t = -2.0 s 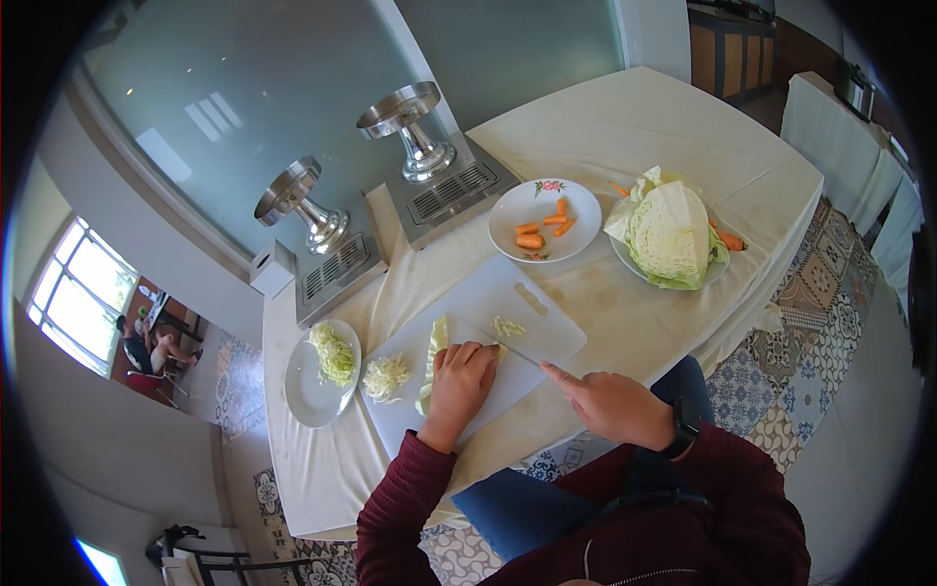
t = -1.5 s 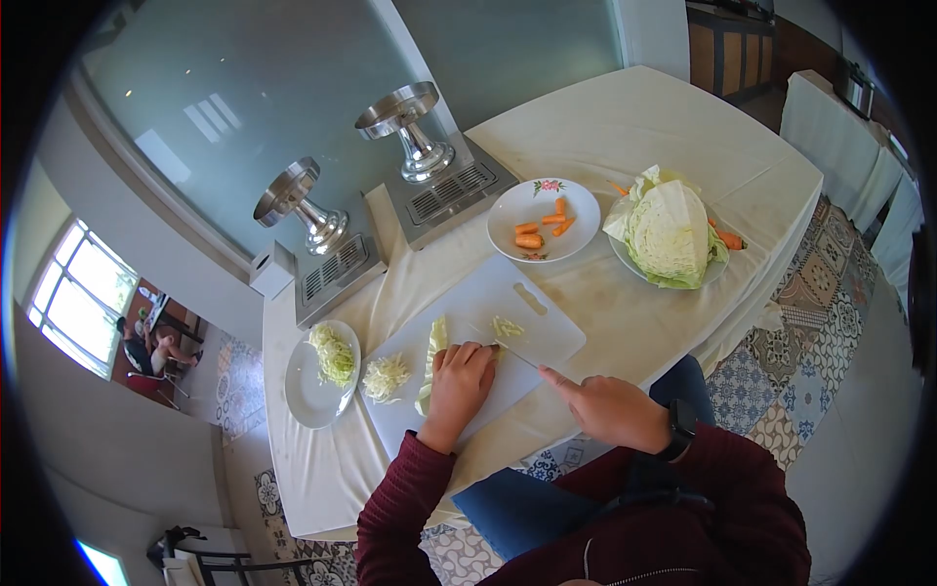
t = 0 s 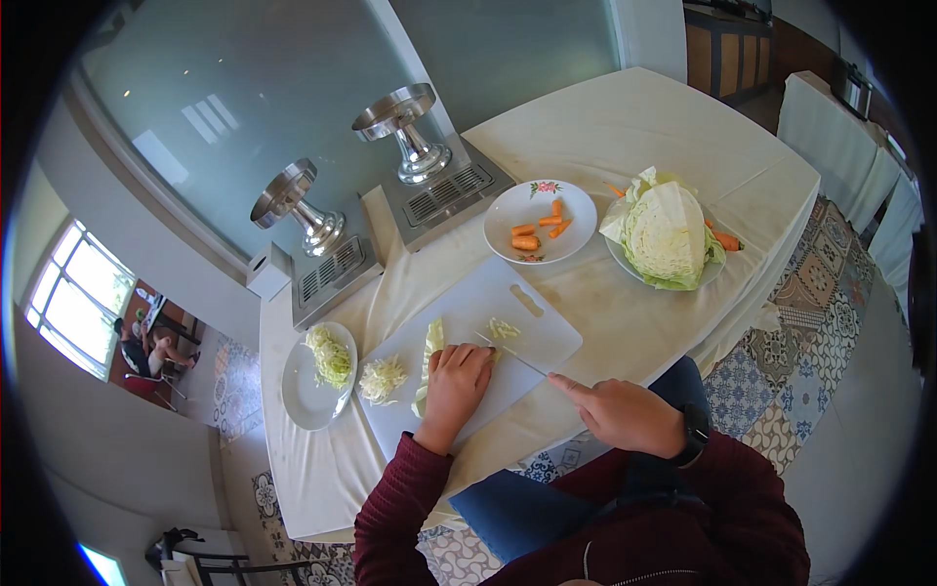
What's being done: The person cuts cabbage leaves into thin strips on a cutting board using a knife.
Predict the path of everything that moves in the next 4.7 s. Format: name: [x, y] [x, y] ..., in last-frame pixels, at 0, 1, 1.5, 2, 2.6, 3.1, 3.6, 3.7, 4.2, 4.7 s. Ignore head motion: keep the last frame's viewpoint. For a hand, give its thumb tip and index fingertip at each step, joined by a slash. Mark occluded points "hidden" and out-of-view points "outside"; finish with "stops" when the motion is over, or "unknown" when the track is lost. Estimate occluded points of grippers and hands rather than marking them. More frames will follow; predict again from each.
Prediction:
right hand: [584, 411]/[557, 371] [575, 417]/[551, 373] [583, 428]/[555, 382] [563, 410]/[540, 369] [578, 417]/[553, 375] [581, 411]/[555, 370] [574, 411]/[549, 370] [572, 413]/[550, 371] [574, 420]/[550, 377] [581, 425]/[553, 389]

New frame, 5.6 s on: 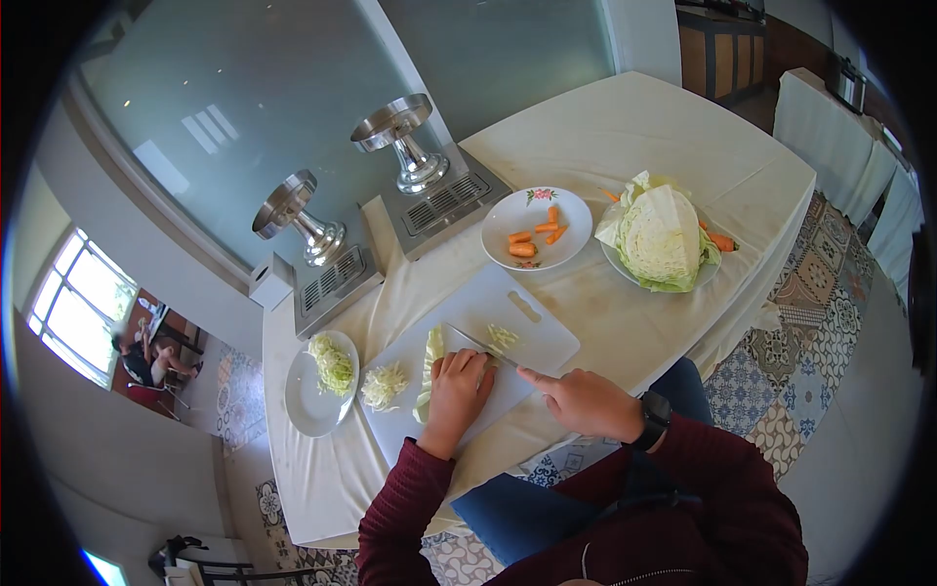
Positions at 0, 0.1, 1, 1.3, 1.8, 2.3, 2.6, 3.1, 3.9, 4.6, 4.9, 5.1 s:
kitchen knife: [509, 362] [511, 364] [547, 374] [540, 377] [533, 379] [544, 386] [538, 383] [523, 375] [551, 374] [533, 381] stops
right hand: [552, 399]/[526, 366] [554, 402]/[527, 368] [589, 415]/[560, 374] [582, 417]/[553, 376] [575, 419]/[548, 379] [590, 425]/[560, 386] [583, 423]/[555, 385] [566, 417]/[541, 379] [593, 417]/[566, 375] [575, 422]/[548, 379] stops

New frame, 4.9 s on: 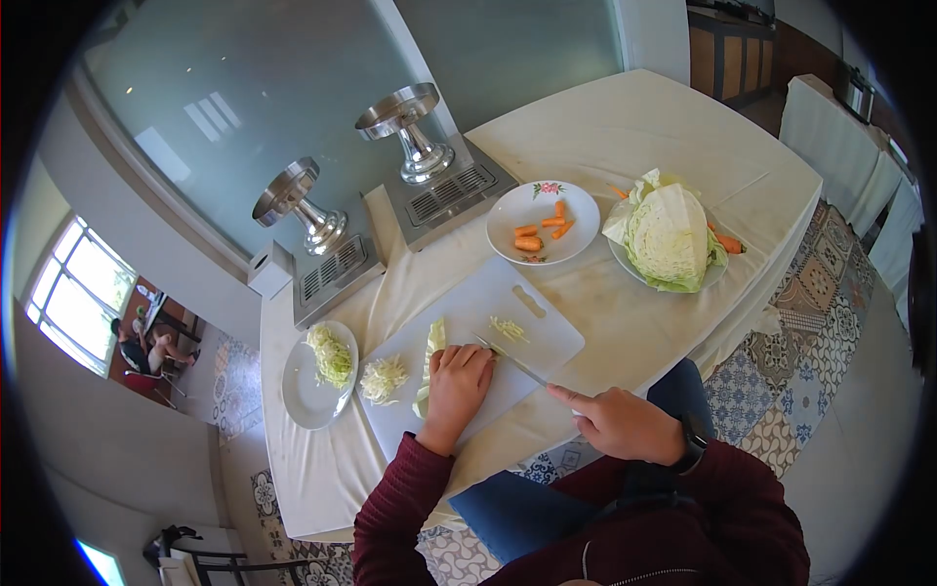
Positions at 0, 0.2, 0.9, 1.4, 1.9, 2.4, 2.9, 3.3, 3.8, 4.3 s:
kitchen knife: [539, 379] [542, 382] [520, 366] [536, 374] [544, 365] [535, 371] [542, 383] [542, 378] [526, 371] [540, 368]
right hand: [579, 420]/[552, 378] [583, 422]/[556, 381] [561, 408]/[536, 371] [582, 416]/[552, 379] [584, 406]/[558, 368] [576, 413]/[551, 370] [584, 431]/[560, 381] [585, 427]/[559, 377] [570, 415]/[541, 372] [582, 410]/[556, 369]

